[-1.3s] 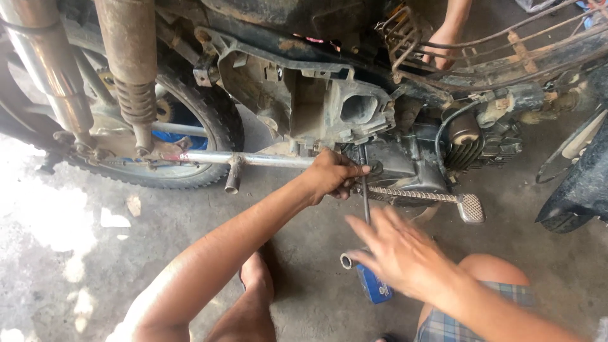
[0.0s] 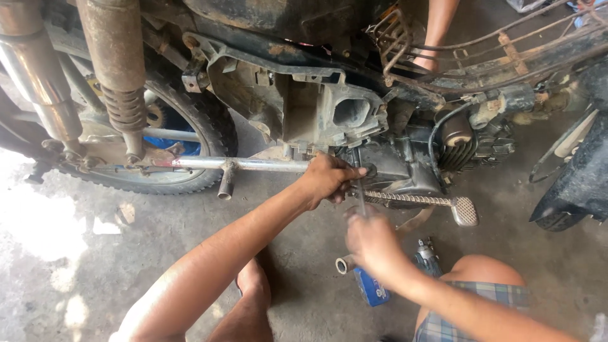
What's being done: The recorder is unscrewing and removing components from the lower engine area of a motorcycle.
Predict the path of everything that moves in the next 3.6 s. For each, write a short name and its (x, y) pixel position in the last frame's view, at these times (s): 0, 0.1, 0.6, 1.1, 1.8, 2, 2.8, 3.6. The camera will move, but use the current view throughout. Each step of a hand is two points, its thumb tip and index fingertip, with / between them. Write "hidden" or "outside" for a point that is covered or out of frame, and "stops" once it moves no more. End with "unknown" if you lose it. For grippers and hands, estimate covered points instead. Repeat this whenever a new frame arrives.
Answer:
curved rusty exhaust pipe: (348, 262) (348, 262) (348, 262) (348, 262) (348, 262) (348, 262) (402, 234) (352, 202)
left hand: (364, 170)/(353, 182) (362, 170)/(353, 182) (361, 167)/(351, 184) (364, 167)/(357, 180) (364, 166)/(357, 178) (365, 166)/(359, 178) (352, 265)/(331, 259) (305, 208)/(296, 205)
right hand: (352, 221)/(342, 217) (350, 222)/(355, 216) (355, 227)/(346, 238) (342, 226)/(348, 228) (395, 223)/(353, 216) (353, 227)/(356, 221) (404, 233)/(394, 251) (355, 207)/(352, 207)

